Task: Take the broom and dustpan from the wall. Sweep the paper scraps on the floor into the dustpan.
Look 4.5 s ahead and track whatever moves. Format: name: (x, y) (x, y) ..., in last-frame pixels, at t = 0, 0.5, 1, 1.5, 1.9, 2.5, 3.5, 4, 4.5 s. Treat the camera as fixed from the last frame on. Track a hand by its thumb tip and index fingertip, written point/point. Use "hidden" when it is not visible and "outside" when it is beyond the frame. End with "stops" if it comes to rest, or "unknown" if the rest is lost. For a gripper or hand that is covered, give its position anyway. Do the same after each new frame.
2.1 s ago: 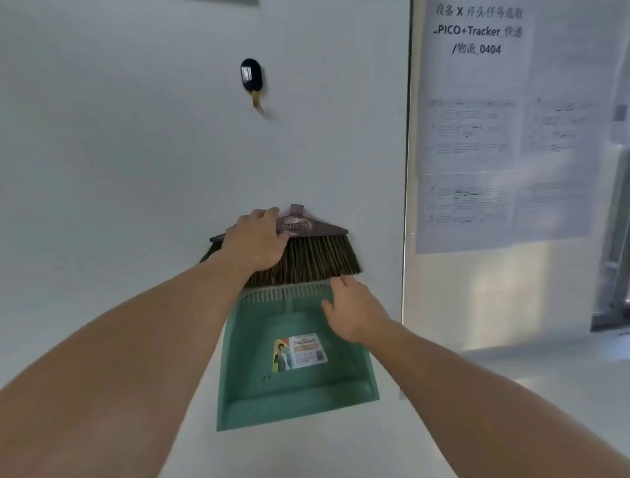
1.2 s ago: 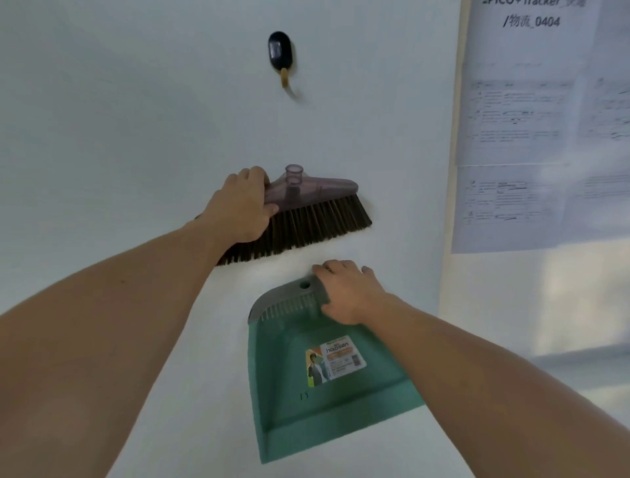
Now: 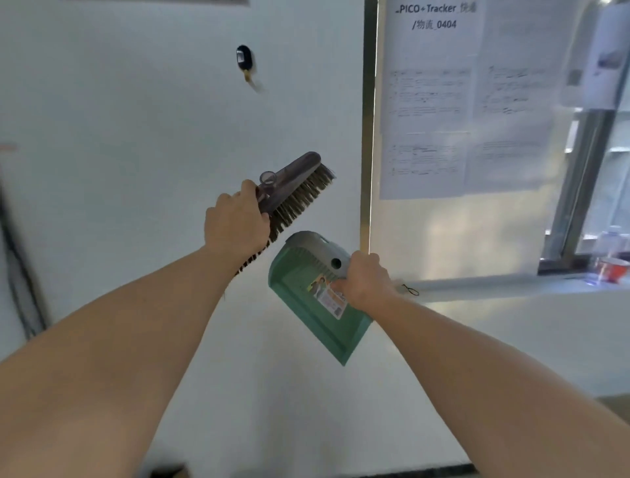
purple broom head with brown bristles: (276, 205) (293, 389) outside outside outside outside outside outside outside
green dustpan with gray comb: (323, 294) (385, 477) outside outside outside outside outside outside outside
left hand: (264, 210)/(252, 198) (283, 400)/(260, 374) outside outside outside outside outside outside outside
right hand: (331, 279)/(351, 266) (400, 452)/(415, 444) outside outside outside outside outside outside outside

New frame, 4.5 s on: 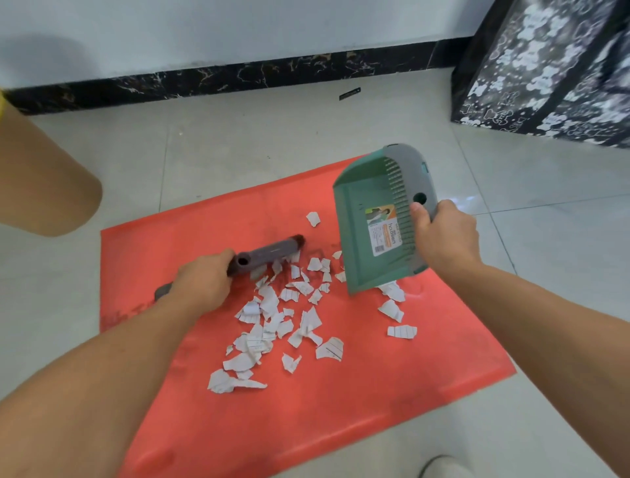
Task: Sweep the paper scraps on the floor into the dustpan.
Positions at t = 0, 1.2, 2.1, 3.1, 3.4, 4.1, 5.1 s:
purple broom head with brown bristles: (239, 266) (272, 227) (395, 297) (412, 370) (394, 347) (395, 385) (371, 353)
green dustpan with gray comb: (383, 221) (435, 199) (440, 156) (405, 155) (391, 163) (395, 192) (450, 202)
bunch of white paper scraps: (290, 310) (306, 314) (292, 315) (292, 314) (292, 314) (292, 314) (304, 316)
left hand: (226, 275)/(228, 262) (267, 235)/(256, 223) (392, 294)/(379, 293) (405, 369)/(398, 350) (388, 341)/(378, 327) (393, 384)/(391, 370) (368, 353)/(358, 341)
right hand: (418, 201)/(430, 220) (488, 185)/(490, 202) (498, 156)/(488, 174) (462, 155)/(453, 178) (444, 163)/(438, 183) (446, 191)/(439, 209) (261, 279)/(273, 291)

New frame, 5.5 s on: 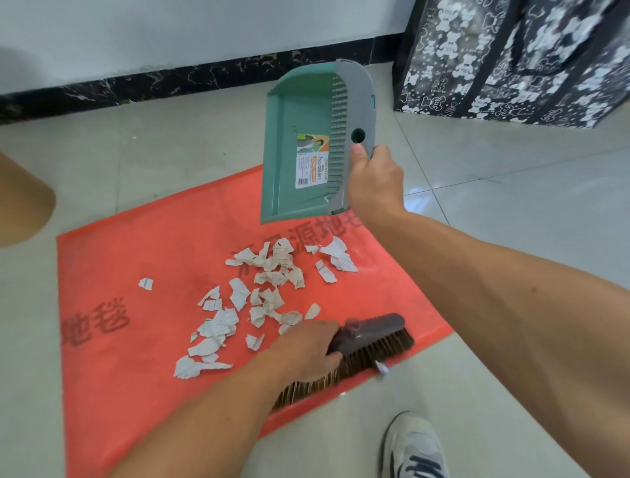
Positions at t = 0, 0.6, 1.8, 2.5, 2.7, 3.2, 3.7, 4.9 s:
purple broom head with brown bristles: (342, 353) (334, 337) (301, 265) (307, 277) (303, 280) (250, 227) (237, 191) (125, 244)
green dustpan with gray comb: (318, 148) (317, 141) (367, 149) (345, 141) (339, 146) (362, 172) (345, 228) (326, 243)
bunch of white paper scraps: (256, 299) (256, 299) (256, 299) (236, 288) (237, 291) (243, 303) stops
left hand: (341, 352)/(338, 343) (332, 331)/(329, 323) (288, 252)/(280, 254) (304, 272)/(294, 268) (303, 270)/(291, 269) (239, 217)/(232, 219) (230, 198)/(230, 183) (124, 256)/(115, 242)
right hand: (362, 140)/(361, 161) (365, 134)/(362, 154) (416, 156)/(409, 172) (394, 149)/(386, 167) (390, 152)/(384, 172) (414, 177)/(406, 195) (390, 211)/(393, 236) (353, 239)/(375, 233)

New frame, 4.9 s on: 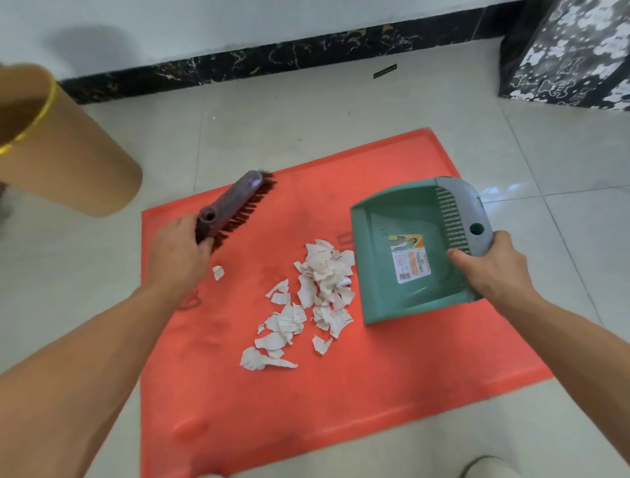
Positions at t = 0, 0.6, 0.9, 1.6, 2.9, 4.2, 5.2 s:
purple broom head with brown bristles: (209, 229) (232, 279) (206, 285) (207, 294) (217, 294) (261, 285) (310, 282)
green dustpan with gray comb: (415, 250) (411, 252) (414, 254) (415, 255) (413, 260) (413, 265) (400, 268)
bunch of white paper scraps: (307, 301) (307, 301) (307, 301) (307, 301) (307, 301) (307, 301) (372, 284)
left hand: (207, 241)/(199, 226) (232, 275)/(218, 275) (207, 281)/(184, 280) (209, 294)/(184, 295) (223, 289)/(196, 286) (266, 274)/(244, 270) (317, 281)/(301, 271)
right hand: (452, 251)/(479, 245) (445, 250)/(473, 238) (445, 256)/(475, 243) (446, 258)/(473, 244) (446, 263)/(468, 248) (447, 265)/(471, 250) (430, 270)/(457, 262)

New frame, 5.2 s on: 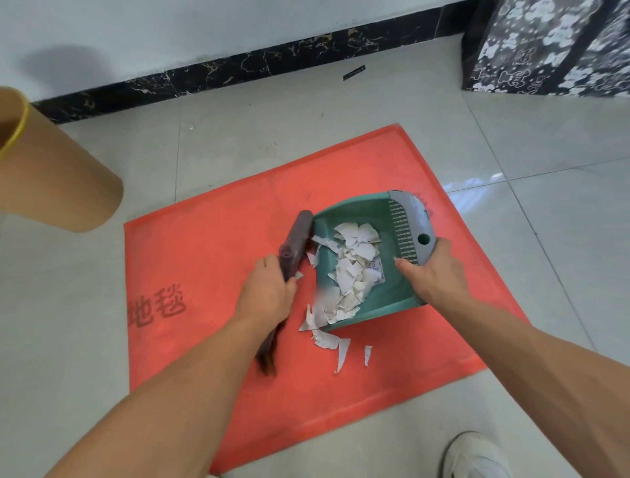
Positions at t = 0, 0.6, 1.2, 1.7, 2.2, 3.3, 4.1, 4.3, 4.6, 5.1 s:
purple broom head with brown bristles: (285, 278) (280, 275) (313, 273) (270, 271) (294, 303) (344, 297) (296, 295) (331, 298) (315, 277) (340, 293)
green dustpan with gray comb: (371, 258) (374, 256) (384, 253) (407, 258) (433, 292) (416, 301) (413, 303) (409, 302) stops
bunch of white paper scraps: (348, 276) (356, 274) (366, 272) (393, 275) (435, 315) (416, 329) (418, 318) (412, 315) stops
left hand: (292, 276)/(277, 268) (283, 274)/(271, 267) (310, 270)/(299, 263) (267, 270)/(253, 266) (293, 296)/(274, 293) (341, 284)/(323, 283) (301, 287)/(283, 283) (335, 288)/(319, 285) (309, 266)/(295, 266) (335, 282)/(321, 280)
right hand: (399, 257)/(424, 249) (401, 256)/(427, 247) (411, 254)/(438, 248) (443, 261)/(473, 251) (472, 288)/(499, 271) (447, 308)/(474, 294) (446, 308)/(474, 298) (442, 307)/(469, 299) stops

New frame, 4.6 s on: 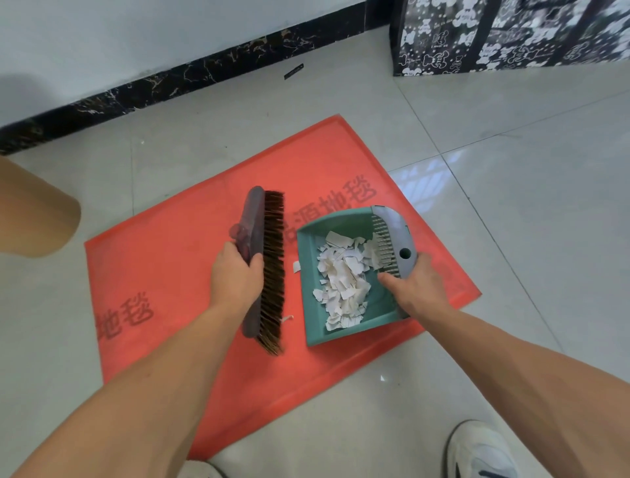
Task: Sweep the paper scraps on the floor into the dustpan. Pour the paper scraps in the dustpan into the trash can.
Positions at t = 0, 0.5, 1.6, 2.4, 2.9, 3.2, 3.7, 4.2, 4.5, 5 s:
purple broom head with brown bristles: (263, 262) (287, 274) (299, 272) (294, 272) (261, 272) (310, 268) (257, 239) (120, 200) outside hidden
green dustpan with gray comb: (354, 273) (353, 272) (364, 262) (365, 267) (362, 268) (364, 268) (356, 264) (264, 160) (75, 57) hidden
bunch of white paper scraps: (343, 279) (341, 278) (352, 272) (351, 274) (351, 274) (352, 274) (343, 269) (249, 173) (53, 84) hidden
left hand: (255, 253)/(243, 255) (281, 264)/(268, 264) (290, 259)/(278, 261) (287, 262)/(278, 266) (260, 267)/(244, 267) (303, 256)/(294, 256) (251, 234)/(240, 236) (106, 193)/(90, 197) outside unknown
right hand: (381, 273)/(406, 263) (379, 272)/(403, 262) (388, 263)/(413, 249) (388, 270)/(412, 259) (388, 269)/(413, 258) (387, 271)/(414, 262) (384, 271)/(410, 263) (298, 166)/(330, 154) (120, 35)/(194, 21) unknown

